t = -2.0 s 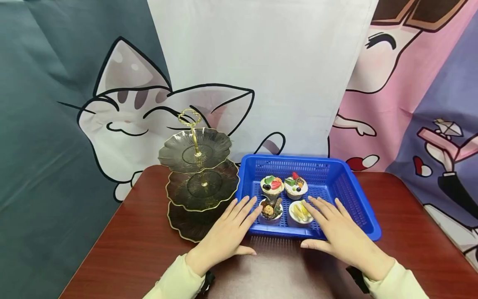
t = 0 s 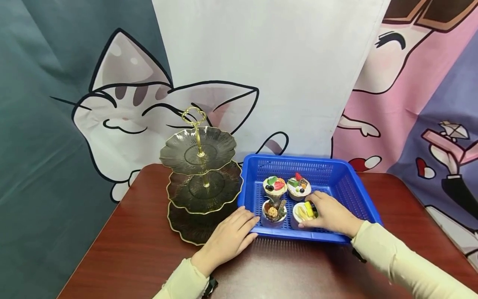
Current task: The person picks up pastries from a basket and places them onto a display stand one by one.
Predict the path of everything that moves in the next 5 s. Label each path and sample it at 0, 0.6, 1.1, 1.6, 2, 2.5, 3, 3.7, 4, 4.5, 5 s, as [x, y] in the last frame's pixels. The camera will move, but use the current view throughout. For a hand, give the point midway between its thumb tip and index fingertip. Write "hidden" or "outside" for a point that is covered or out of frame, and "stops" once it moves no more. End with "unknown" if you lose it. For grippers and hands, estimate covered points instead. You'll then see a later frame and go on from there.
cream cake cup with yellow fruit topping: [304, 215] [305, 215] [308, 213] [316, 207] [317, 200] [308, 184] [296, 170] [284, 156] [278, 149] [265, 138] [251, 126]
right hand: [303, 213] [305, 215] [308, 211] [317, 206] [318, 200] [311, 183] [299, 168] [288, 152] [280, 144] [267, 133] [253, 122]

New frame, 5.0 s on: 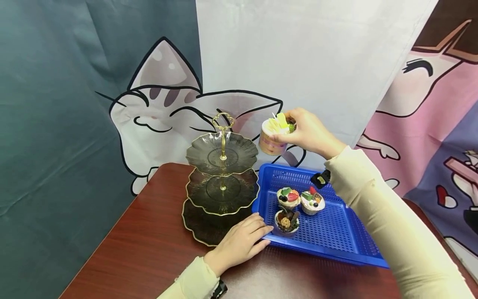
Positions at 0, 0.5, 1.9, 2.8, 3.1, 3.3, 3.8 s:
cream cake cup with yellow fruit topping: [275, 135] [255, 129] [232, 133] stops
right hand: [277, 131] [256, 127] [229, 129] [231, 131] [234, 130] [238, 128] [249, 129]

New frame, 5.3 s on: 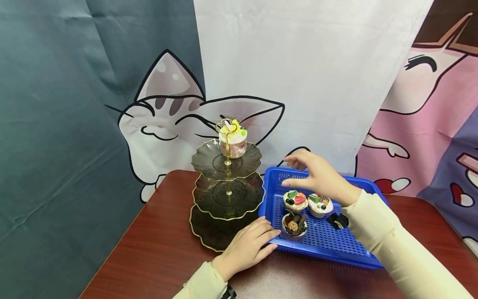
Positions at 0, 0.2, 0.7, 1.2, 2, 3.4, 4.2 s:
right hand: [283, 172] [286, 176] [290, 190] [296, 203] [300, 221] [295, 227] [295, 227]

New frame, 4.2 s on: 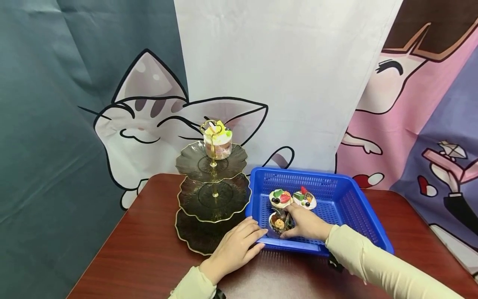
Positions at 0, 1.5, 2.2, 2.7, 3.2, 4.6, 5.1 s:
cake cup with chocolate and cookie topping: [281, 224] [282, 224] [287, 222] [290, 216] [290, 205] [276, 174] [270, 163]
right hand: [281, 225] [283, 226] [287, 223] [291, 216] [293, 205] [282, 170] [274, 160]

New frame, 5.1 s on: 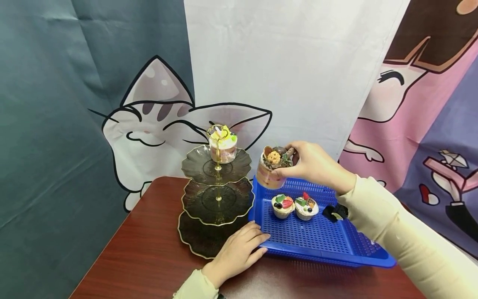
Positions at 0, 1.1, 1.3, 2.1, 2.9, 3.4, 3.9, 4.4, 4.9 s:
cake cup with chocolate and cookie topping: [274, 167] [253, 152] [249, 152] [237, 155] [231, 160] [231, 161] stops
right hand: [279, 164] [257, 152] [251, 152] [239, 154] [232, 158] [232, 158] [232, 158] [231, 158] [236, 156]

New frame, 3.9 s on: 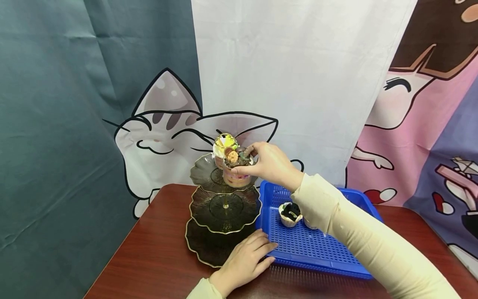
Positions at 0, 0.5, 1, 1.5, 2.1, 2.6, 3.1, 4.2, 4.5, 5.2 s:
right hand: [238, 164] [237, 164] [242, 162] [254, 162] [268, 165] [273, 172] [279, 183] [286, 199] [287, 202] [287, 209]

